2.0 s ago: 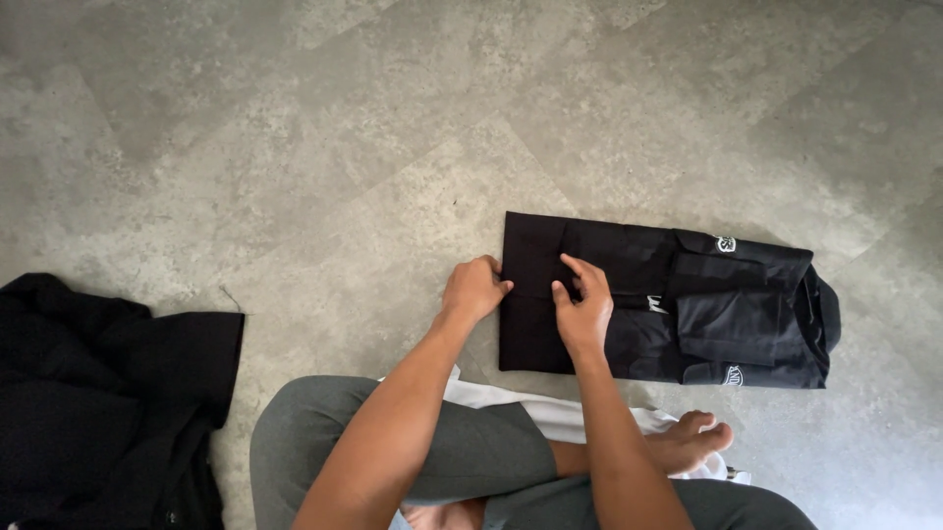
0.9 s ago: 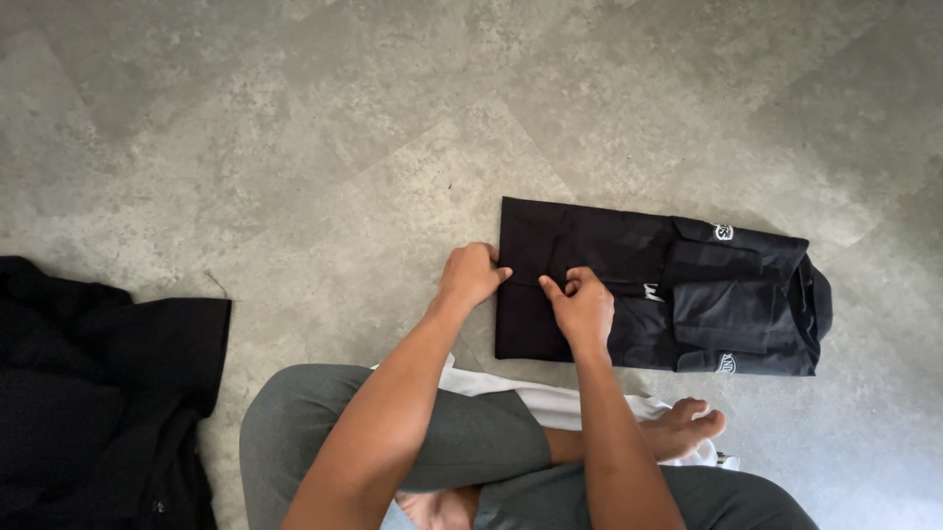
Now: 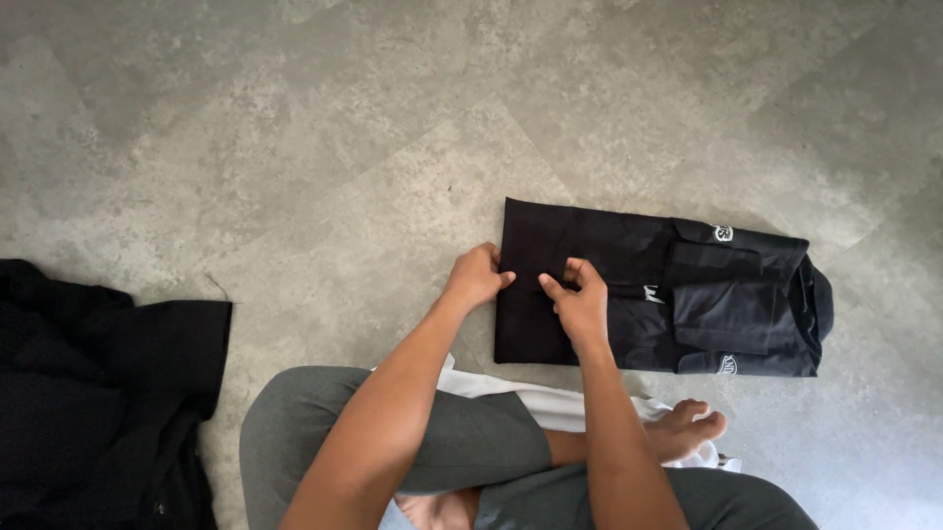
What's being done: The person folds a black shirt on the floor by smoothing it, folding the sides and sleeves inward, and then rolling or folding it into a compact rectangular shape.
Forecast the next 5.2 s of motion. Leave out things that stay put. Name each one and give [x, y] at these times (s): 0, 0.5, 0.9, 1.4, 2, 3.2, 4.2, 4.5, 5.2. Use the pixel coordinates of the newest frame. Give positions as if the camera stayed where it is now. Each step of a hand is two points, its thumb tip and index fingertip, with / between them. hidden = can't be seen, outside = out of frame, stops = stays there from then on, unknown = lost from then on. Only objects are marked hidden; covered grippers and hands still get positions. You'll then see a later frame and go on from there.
black button-up shirt with white logos: [660, 290] [660, 292] [660, 293] [658, 294] [657, 294] [658, 305] [620, 300] [632, 307] [649, 305]
left hand: [512, 275]/[501, 265] [514, 277]/[501, 262] [514, 279]/[501, 263] [514, 281]/[498, 262] [514, 283]/[495, 263] [508, 306]/[500, 298] [485, 276]/[472, 260] [511, 289]/[495, 270] [535, 284]/[515, 266]
right hand: [541, 278]/[556, 263] [550, 279]/[567, 264] [550, 280]/[569, 264] [554, 299]/[569, 290] [562, 288]/[566, 287] [516, 279]/[529, 240] [531, 298]/[534, 264] [538, 299]/[530, 272] [580, 291]/[577, 284]

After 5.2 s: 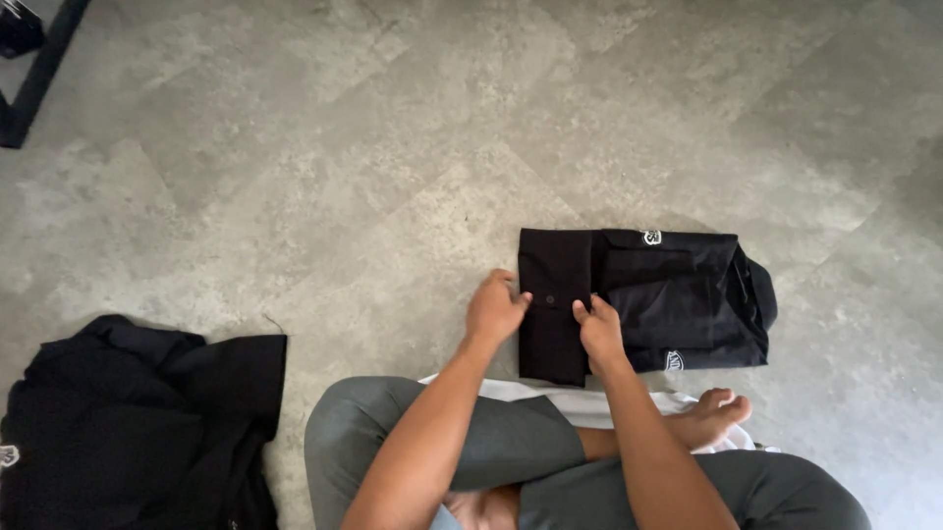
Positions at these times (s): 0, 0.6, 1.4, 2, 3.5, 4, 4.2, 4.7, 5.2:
black button-up shirt with white logos: [639, 303] [623, 302] [610, 298] [572, 296] [565, 298] [559, 298] [558, 298] [566, 300] [574, 301]
left hand: [530, 294]/[511, 281] [526, 310]/[529, 286] [529, 276]/[521, 281] [492, 259]/[485, 272] [527, 266]/[505, 272] [515, 275]/[493, 272] [514, 284]/[497, 273] [513, 312]/[488, 279] [517, 336]/[495, 282]
right hand: [575, 299]/[573, 294] [544, 301]/[545, 293] [610, 296]/[629, 287] [591, 295]/[608, 287] [614, 292]/[633, 285] [625, 296]/[638, 290] [626, 303]/[638, 295] [628, 326]/[642, 307] [636, 340]/[649, 309]

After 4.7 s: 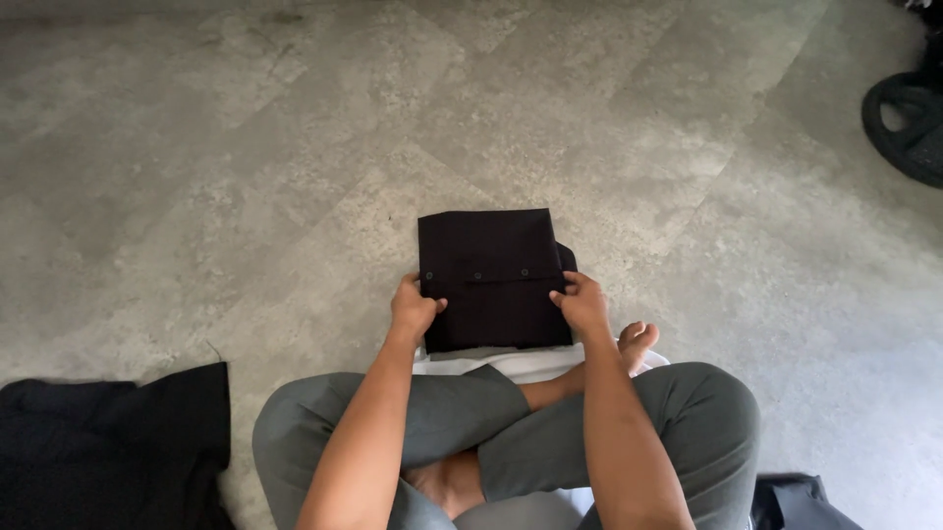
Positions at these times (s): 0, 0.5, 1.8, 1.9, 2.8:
left hand: [445, 301]/[418, 276] [452, 322]/[424, 276] [451, 324]/[420, 290] [452, 327]/[420, 288] [490, 301]/[469, 253]
right hand: [554, 295]/[564, 277] [563, 306]/[570, 277] [565, 283]/[568, 268] [565, 283]/[569, 269] [487, 309]/[509, 271]

